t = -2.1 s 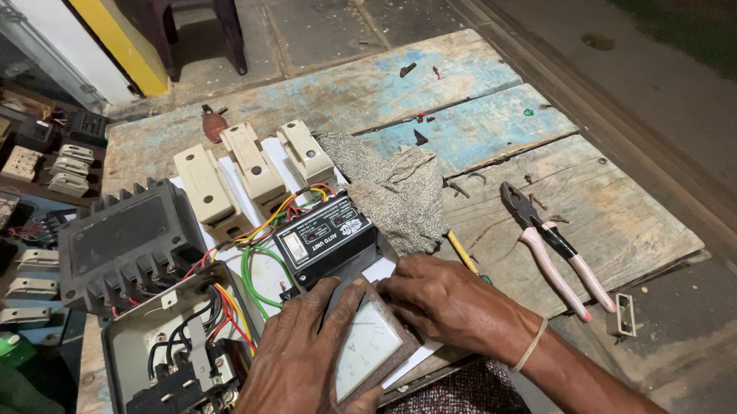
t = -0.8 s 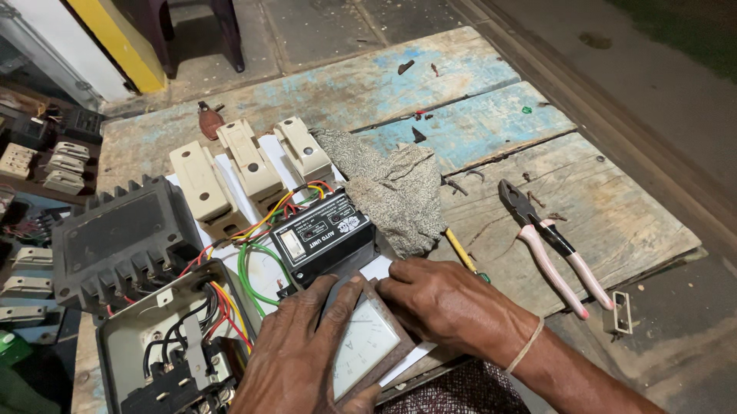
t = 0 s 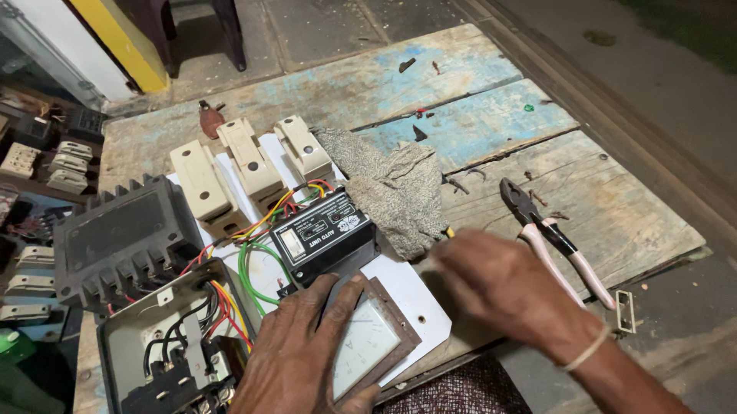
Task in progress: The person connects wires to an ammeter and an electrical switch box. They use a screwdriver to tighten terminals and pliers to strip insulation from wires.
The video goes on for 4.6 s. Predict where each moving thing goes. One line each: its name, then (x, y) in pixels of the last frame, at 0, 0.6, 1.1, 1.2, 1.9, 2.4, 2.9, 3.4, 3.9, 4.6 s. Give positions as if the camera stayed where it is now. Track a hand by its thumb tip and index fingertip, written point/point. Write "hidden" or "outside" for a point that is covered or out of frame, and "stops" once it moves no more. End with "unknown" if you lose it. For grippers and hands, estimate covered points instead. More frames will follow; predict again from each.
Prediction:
left hand: (366, 394)/(352, 274) (373, 393)/(350, 280) (372, 389)/(351, 278) (370, 391)/(352, 277) (370, 392)/(351, 281) (374, 387)/(350, 280) (377, 386)/(353, 277) (354, 350)/(353, 274) (351, 342)/(352, 274) (350, 345)/(351, 276)
right hand: (438, 268)/(434, 257) (483, 258)/(476, 245) (476, 259)/(475, 262) (466, 266)/(457, 238) (416, 332)/(411, 314) (413, 338)/(407, 320) (414, 340)/(408, 325) (414, 338)/(407, 321) (415, 340)/(406, 320) (420, 341)/(405, 317)

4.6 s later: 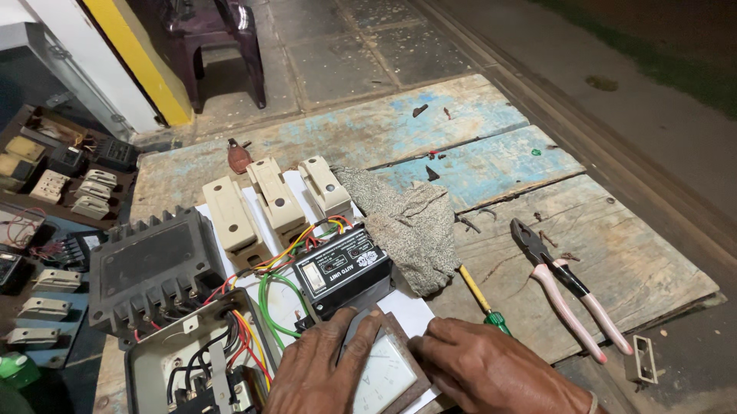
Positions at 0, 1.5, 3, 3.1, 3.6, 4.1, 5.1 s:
grey speckled cloth rag: (407, 230) (407, 230) (404, 204) (439, 177) (519, 225) (530, 224) (544, 253)
left hand: (367, 380)/(371, 310) (358, 361)/(369, 311) (362, 347)/(369, 307) (366, 345)/(367, 307) (365, 339)/(369, 303) (359, 341)/(368, 307) (354, 334)/(366, 301)
right hand: (437, 379)/(423, 353) (443, 381)/(427, 358) (452, 205)/(459, 210) (495, 166)/(495, 167) (531, 223)/(541, 197) (540, 239)/(542, 222) (574, 320)/(601, 296)

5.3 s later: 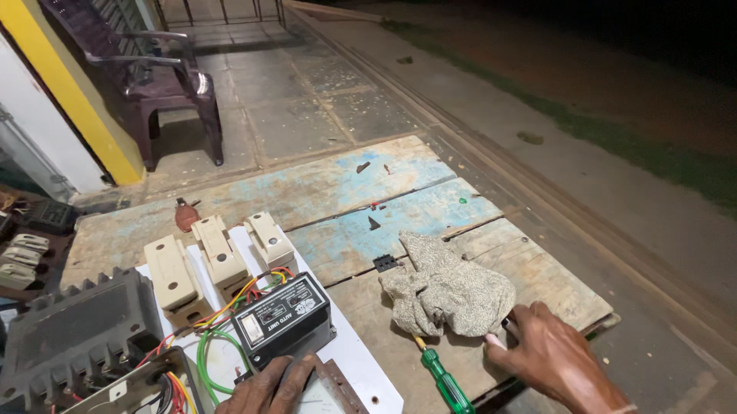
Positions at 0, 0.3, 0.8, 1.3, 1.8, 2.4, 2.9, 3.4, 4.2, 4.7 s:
pink-handled pliers: (503, 334) (531, 316) (471, 287) (476, 308) stops
green-handled screwdriver with yellow shaft: (432, 360) (432, 360) (432, 360) (432, 360) (468, 314) (457, 312) (448, 310) (431, 326) (415, 335) (367, 369)
left hand: (296, 391)/(306, 354) (291, 392)/(305, 357) (289, 394)/(305, 358) (291, 410)/(309, 359) outside/(305, 359) outside/(302, 367) outside/(303, 367) outside/(304, 363) stops
right hand: (493, 347)/(518, 331) (552, 350)/(574, 338) (488, 327)/(504, 318) (452, 384)/(479, 372) (487, 327)/(491, 318) (463, 305)/(482, 243) (435, 309)/(443, 259) (435, 310)/(454, 250) (415, 328)/(424, 262) (363, 383)/(343, 323)

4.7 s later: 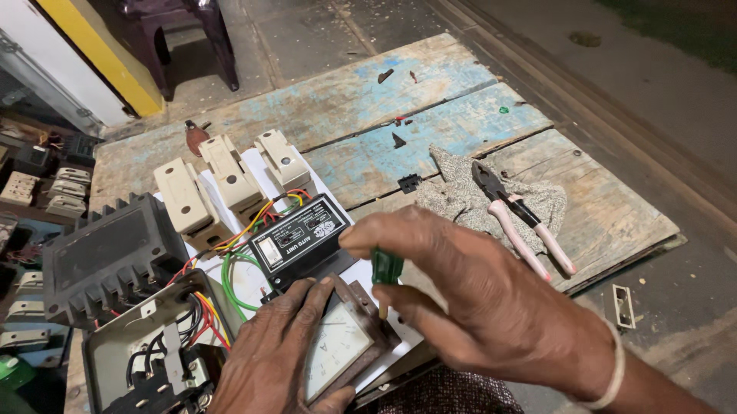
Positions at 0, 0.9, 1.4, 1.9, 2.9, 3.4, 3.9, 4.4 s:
green-handled screwdriver with yellow shaft: (385, 279) (387, 270) (377, 274) (396, 267) (384, 271) (383, 274) (394, 267) (393, 267)
right hand: (377, 292)/(347, 223) (360, 289)/(339, 217) (374, 299)/(344, 230) (367, 275)/(356, 203) (354, 283)/(340, 216) (371, 282)/(345, 216) (373, 272)/(355, 205) (363, 280)/(358, 221)

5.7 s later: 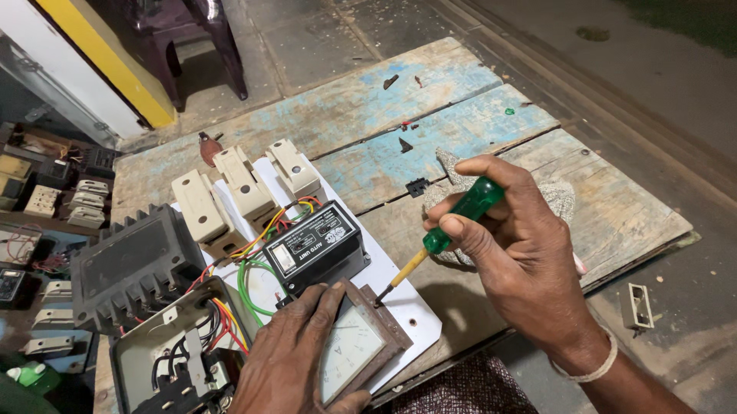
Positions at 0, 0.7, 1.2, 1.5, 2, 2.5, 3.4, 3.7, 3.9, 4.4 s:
green-handled screwdriver with yellow shaft: (438, 240) (438, 245) (421, 249) (369, 280) (442, 241) (439, 242) (382, 278) (367, 266) (368, 262) (371, 259)
right hand: (453, 222)/(459, 169) (454, 228)/(460, 175) (430, 245)/(420, 181) (348, 305)/(323, 244) (448, 228)/(458, 168) (449, 230)/(456, 171) (379, 303)/(344, 240) (358, 298)/(320, 222) (342, 278)/(315, 216) (346, 270)/(327, 201)

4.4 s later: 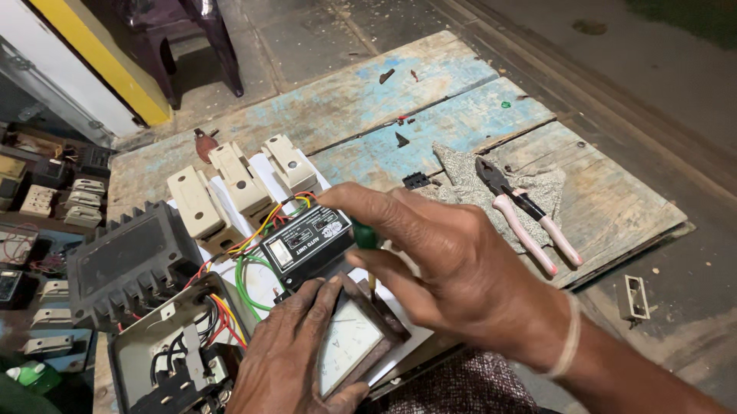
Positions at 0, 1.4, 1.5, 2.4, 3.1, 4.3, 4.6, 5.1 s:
green-handled screwdriver with yellow shaft: (367, 251) (367, 247) (351, 245) (386, 247) (375, 242) (391, 232) (378, 234) (382, 236)
right hand: (343, 262)/(323, 193) (340, 256)/(321, 205) (328, 256)/(306, 202) (382, 246)/(354, 199) (352, 242)/(326, 183) (380, 228)/(366, 165) (353, 230)/(341, 175) (372, 234)/(352, 182)

